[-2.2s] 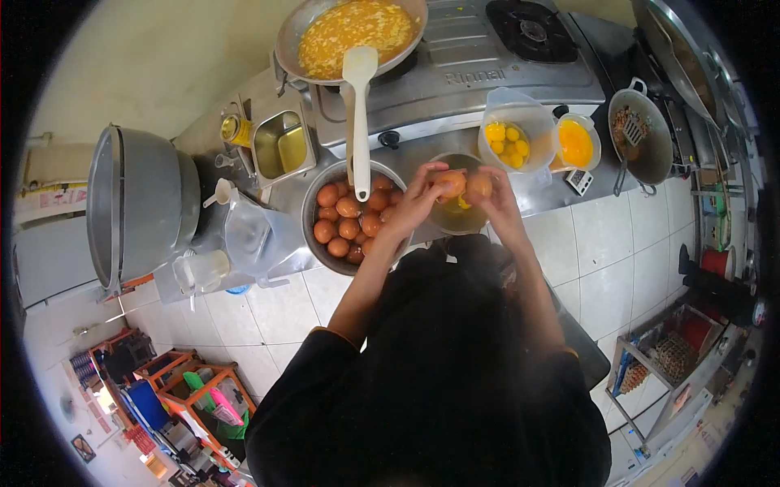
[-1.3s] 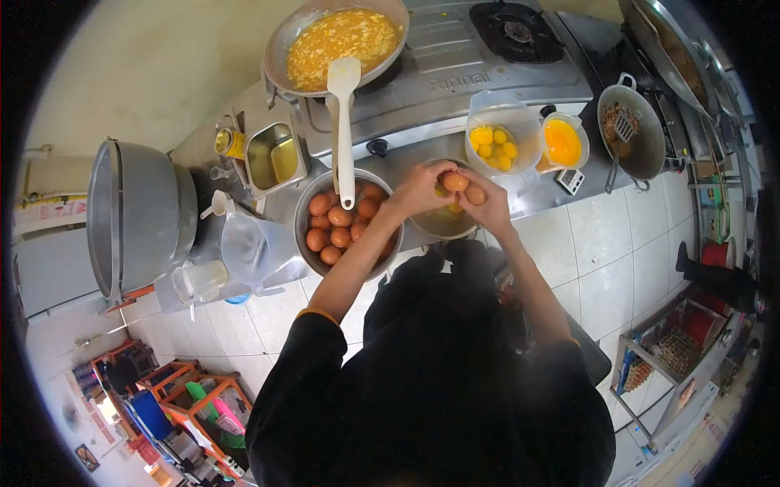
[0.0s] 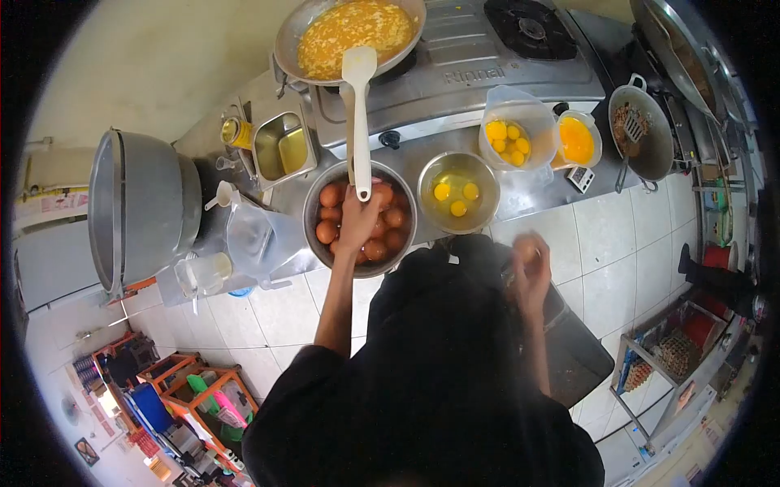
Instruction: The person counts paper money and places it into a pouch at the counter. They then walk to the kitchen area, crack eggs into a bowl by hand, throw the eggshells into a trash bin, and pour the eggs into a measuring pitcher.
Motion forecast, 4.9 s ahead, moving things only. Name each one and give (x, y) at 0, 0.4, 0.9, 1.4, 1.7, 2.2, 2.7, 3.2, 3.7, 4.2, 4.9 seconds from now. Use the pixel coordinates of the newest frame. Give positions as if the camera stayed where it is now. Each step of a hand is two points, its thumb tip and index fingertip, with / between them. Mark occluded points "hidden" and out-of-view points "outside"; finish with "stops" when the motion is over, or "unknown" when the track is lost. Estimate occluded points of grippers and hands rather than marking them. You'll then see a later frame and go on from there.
brown egg: (526, 250) (464, 193) (482, 184) (482, 186) (482, 186) (525, 214) hidden hidden hidden (510, 241) (459, 171)
brown egg: (381, 194) (430, 188) (453, 176) (461, 172) (462, 170) (514, 189) hidden hidden hidden hidden hidden
brown egg: hidden hidden hidden hidden hidden hidden hidden hidden hidden (394, 209) (427, 179)
left hand: (379, 193)/(377, 179) (417, 185)/(426, 169) (463, 190)/(461, 150) (460, 184)/(469, 155) (461, 182)/(472, 154) (503, 209)/(502, 177) (396, 134)/(386, 132) (372, 132)/(378, 136) (389, 146)/(380, 147) (396, 218)/(390, 199) (433, 184)/(433, 156)
right hand: (514, 252)/(531, 233) (449, 205)/(473, 176) (464, 189)/(464, 159) (469, 184)/(472, 161) (470, 183)/(474, 160) (504, 201)/(530, 179) (530, 320)/(550, 313) (532, 298)/(546, 295) (531, 289)/(543, 286) (501, 244)/(516, 219) (454, 181)/(468, 150)

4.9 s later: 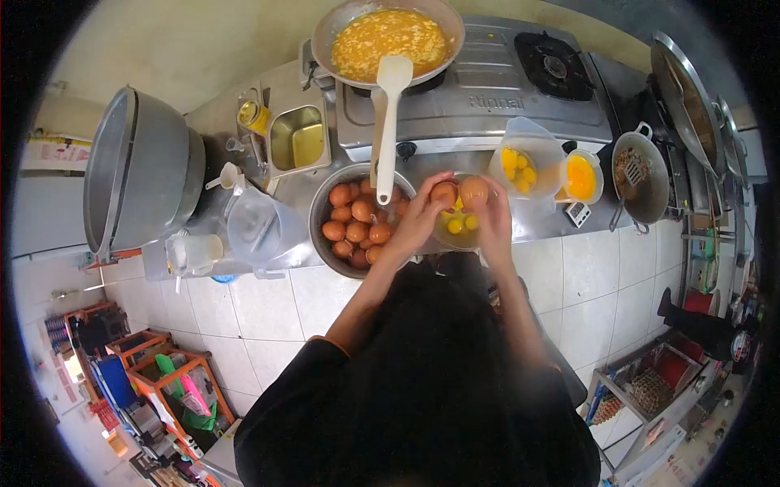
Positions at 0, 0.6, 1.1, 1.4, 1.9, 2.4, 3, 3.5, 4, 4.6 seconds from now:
brown egg: (474, 191) (475, 188) (474, 190) (483, 200) (516, 304) hidden hidden hidden hidden hidden
brown egg: (444, 194) (452, 184) (457, 189) (463, 182) (427, 197) (390, 211) (458, 197) (489, 206) (488, 205) (525, 270)
brown egg: hidden hidden hidden hidden hidden hidden (436, 193) (457, 192) (466, 194) (510, 244)
left hand: (448, 199)/(452, 172) (472, 203)/(472, 174) (470, 201)/(476, 173) (461, 193)/(471, 171) (401, 207)/(390, 200) (410, 217)/(401, 201) (422, 183)/(433, 164) (473, 198)/(467, 165) (468, 207)/(474, 183) (485, 243)/(485, 221)
right hand: (468, 199)/(484, 173) (479, 201)/(478, 176) (478, 199)/(478, 178) (482, 203)/(484, 177) (515, 309)/(539, 296) (492, 251)/(502, 231) (456, 210)/(477, 188) (475, 207)/(482, 179) (474, 204)/(478, 182) (509, 260)/(529, 246)

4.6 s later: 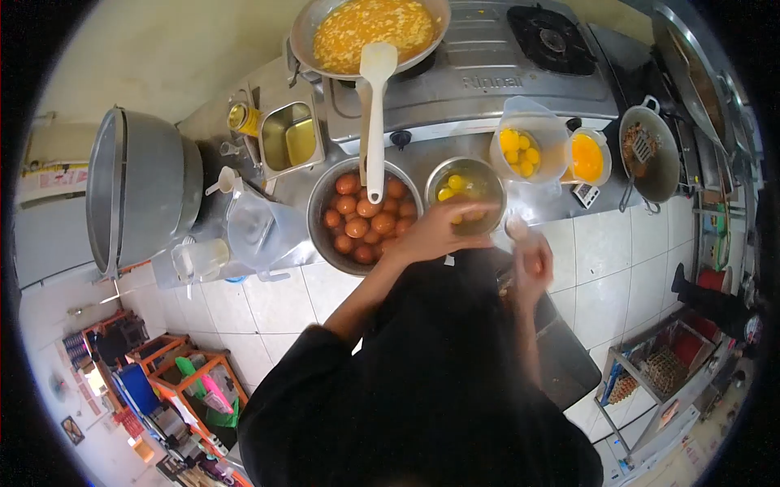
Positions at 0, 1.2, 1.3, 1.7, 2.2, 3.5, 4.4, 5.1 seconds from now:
brown egg: (517, 228) (511, 238) (511, 238) (493, 237) (504, 228) hidden hidden hidden
left hand: (486, 235)/(485, 212) (336, 201)/(335, 188) unknown
right hand: (514, 249)/(534, 233) (493, 243)/(498, 242) (485, 238)/(492, 239) (491, 234)/(497, 241) (498, 229)/(503, 231) (476, 219)/(498, 191) (488, 201)/(495, 180) (519, 323)/(541, 320)

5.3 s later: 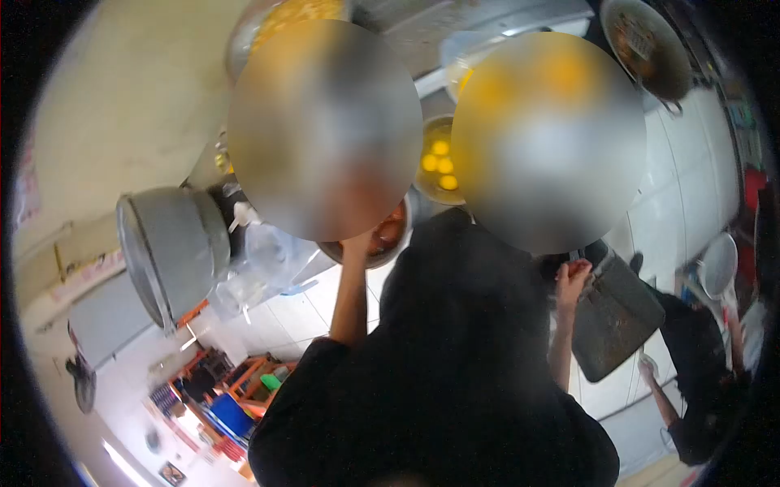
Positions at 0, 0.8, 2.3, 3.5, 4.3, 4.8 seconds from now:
brown egg: hidden (395, 191) (539, 163) (415, 177) (424, 147) (439, 144)
brown egg: hidden hidden hidden (366, 191) (391, 158) (424, 147)
left hand: (380, 188)/(367, 182) (356, 181)/(382, 173) (514, 192)/(502, 160) (357, 187)/(368, 168) (420, 156)/(409, 127) (438, 153)/(437, 124)
right hand: (563, 259)/(577, 255) (390, 210)/(393, 170) (500, 172)/(511, 144) (411, 197)/(415, 161) (433, 155)/(415, 125) (453, 151)/(434, 134)

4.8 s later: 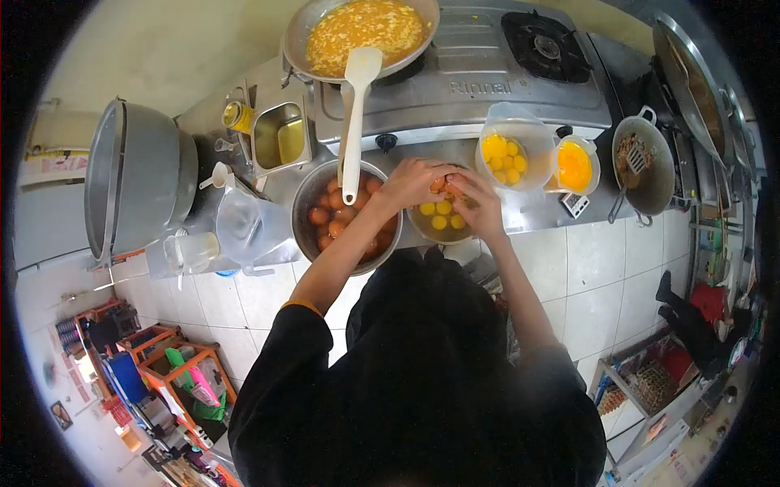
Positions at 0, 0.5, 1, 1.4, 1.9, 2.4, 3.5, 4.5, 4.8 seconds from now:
brown egg: (452, 186) (495, 227) hidden hidden hidden hidden hidden hidden hidden
brown egg: (438, 184) (448, 201) (406, 206) (375, 209) (445, 197) (471, 200) (498, 211) (481, 266) (430, 234)
brown egg: hidden hidden hidden (345, 216) (396, 201) (444, 188) (452, 177) hidden hidden
left hand: (447, 194)/(456, 169) (467, 220)/(466, 194) (367, 191)/(357, 180) (381, 218)/(368, 198) (418, 189)/(433, 182) (446, 185)/(450, 168) (458, 193)/(462, 165) (377, 213)/(369, 198) (370, 211)/(369, 191)
right hand: (461, 198)/(454, 177) (486, 231)/(502, 210) (516, 314)/(535, 300) (455, 243)/(459, 220) (441, 216)/(471, 194) (459, 203)/(469, 179) (483, 201)/(497, 184) (477, 268)/(492, 251) (422, 243)/(443, 218)

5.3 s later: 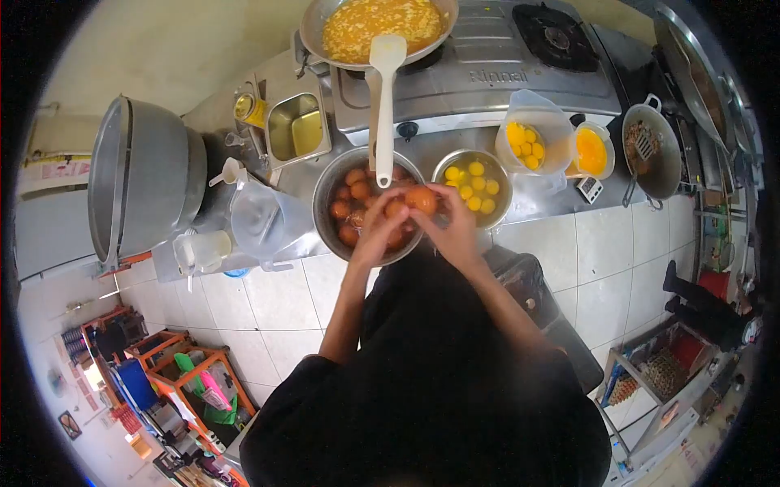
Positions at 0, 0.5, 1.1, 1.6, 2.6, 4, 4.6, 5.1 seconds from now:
small steel mixing bowl: (472, 190) (472, 190) (472, 190) (472, 190) (476, 202) (593, 126) (598, 120) (552, 183)
brown egg: (420, 200) (382, 204) (370, 212) (365, 213) (379, 192) (366, 191) stops
brown egg: (395, 208) (370, 221) (357, 229) (355, 231) (366, 206) hidden hidden hidden
left hand: (400, 205)/(403, 186) (387, 212)/(385, 195) (385, 219)/(363, 200) (380, 219)/(355, 201) (388, 198)/(376, 189) (375, 189)/(370, 187) stops
right hand: (417, 212)/(430, 182) (508, 200)/(507, 185) (529, 232)/(525, 224) (503, 221)/(497, 214) (494, 227)/(497, 213) (605, 159)/(626, 143) (595, 161)/(636, 148) (554, 221)/(553, 210)

